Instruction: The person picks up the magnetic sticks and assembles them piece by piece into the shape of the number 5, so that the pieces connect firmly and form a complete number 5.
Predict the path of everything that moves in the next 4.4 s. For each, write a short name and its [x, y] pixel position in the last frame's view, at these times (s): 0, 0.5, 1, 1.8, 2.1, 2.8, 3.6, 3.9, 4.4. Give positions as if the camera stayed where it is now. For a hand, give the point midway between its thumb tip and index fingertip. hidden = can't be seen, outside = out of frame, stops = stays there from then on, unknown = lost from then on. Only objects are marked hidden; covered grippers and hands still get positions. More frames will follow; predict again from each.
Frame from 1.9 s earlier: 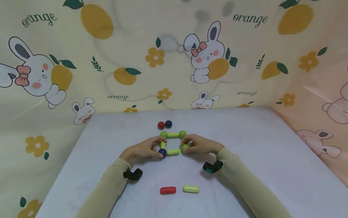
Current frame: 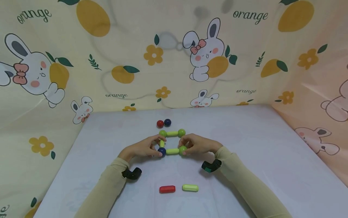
green magnetic stick: [190, 188] [190, 188] [190, 188] [190, 188] [190, 188] [190, 188] [189, 186] [187, 174] [186, 163]
right hand: [184, 151] [184, 150] [184, 147] [184, 138] [185, 134] [187, 164] [188, 187] [188, 174] [188, 161]

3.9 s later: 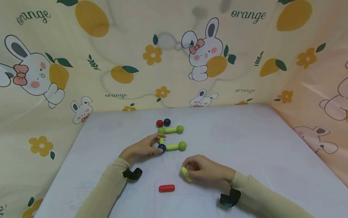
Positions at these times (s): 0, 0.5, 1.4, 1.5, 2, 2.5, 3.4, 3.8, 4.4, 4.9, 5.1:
green magnetic stick: [186, 174] [186, 162] [185, 157] stops
right hand: [187, 173] [187, 161] [188, 154] [189, 154] [189, 154] [190, 150] [189, 137] [185, 142] [185, 144] stops

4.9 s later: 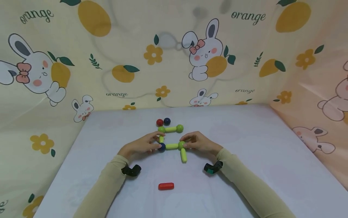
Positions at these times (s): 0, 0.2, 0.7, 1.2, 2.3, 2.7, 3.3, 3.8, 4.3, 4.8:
red magnetic ball: [159, 122] [159, 122] [159, 122] [159, 122] [154, 122] [155, 127] [165, 141] [173, 157] [179, 164] [183, 166]
left hand: [166, 141] [164, 139] [156, 122] [161, 118] [158, 121] [160, 126] [169, 140] [178, 157] [183, 165] [185, 167]

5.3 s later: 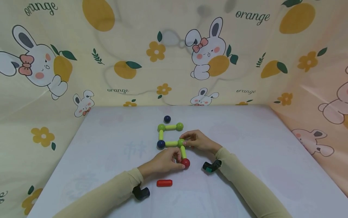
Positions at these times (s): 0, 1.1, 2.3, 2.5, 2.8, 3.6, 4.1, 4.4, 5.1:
red magnetic stick: [164, 183] [164, 183] [164, 183] [164, 183] [165, 182] [168, 166] [172, 163] stops
left hand: [185, 164] [182, 162] [169, 182] [168, 183] [167, 181] [169, 167] [173, 163] stops
right hand: [184, 141] [185, 142] [188, 144] [189, 147] [190, 156] [189, 162] stops

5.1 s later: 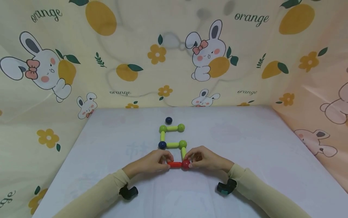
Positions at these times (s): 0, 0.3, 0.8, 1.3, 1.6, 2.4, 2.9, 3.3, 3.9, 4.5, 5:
dark blue magnetic ball: [169, 121] [169, 121] [169, 121] [169, 121] [169, 121] [169, 120] [164, 117] [156, 115] [156, 129] [157, 141] [156, 148]
left hand: [175, 164] [176, 160] [173, 145] [170, 130] [170, 123] [174, 119] [169, 116] [161, 114] [160, 128] [162, 140] [161, 148]

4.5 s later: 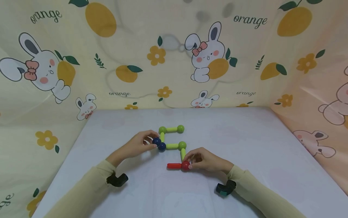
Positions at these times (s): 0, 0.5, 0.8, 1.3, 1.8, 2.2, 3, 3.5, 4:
dark blue magnetic ball: [157, 142] [156, 149] [157, 154] [158, 162] [159, 164] [159, 165] [161, 165] stops
left hand: [162, 141] [161, 149] [161, 153] [162, 161] [163, 164] [164, 164] [166, 165] stops

